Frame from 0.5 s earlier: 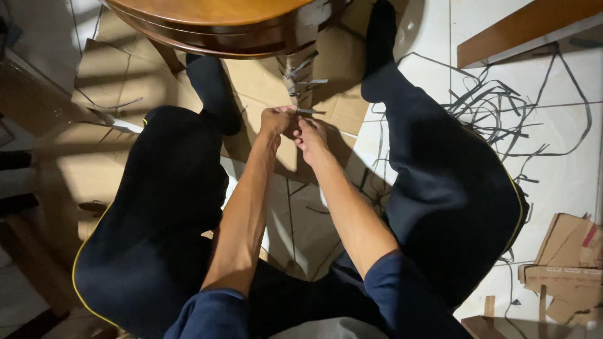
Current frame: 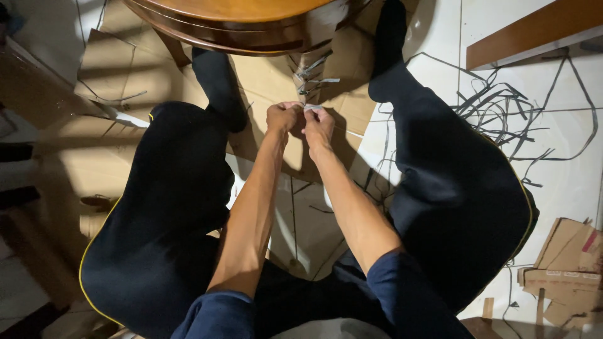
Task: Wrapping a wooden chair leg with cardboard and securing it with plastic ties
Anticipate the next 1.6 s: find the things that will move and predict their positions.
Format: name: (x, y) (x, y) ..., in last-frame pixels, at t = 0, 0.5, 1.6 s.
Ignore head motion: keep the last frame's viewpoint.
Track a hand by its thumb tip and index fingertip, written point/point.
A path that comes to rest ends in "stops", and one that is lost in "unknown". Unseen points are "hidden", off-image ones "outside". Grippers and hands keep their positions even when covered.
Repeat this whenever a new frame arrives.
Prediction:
left hand: (301, 107)/(299, 106) (300, 108)/(298, 103) (289, 103)/(290, 101)

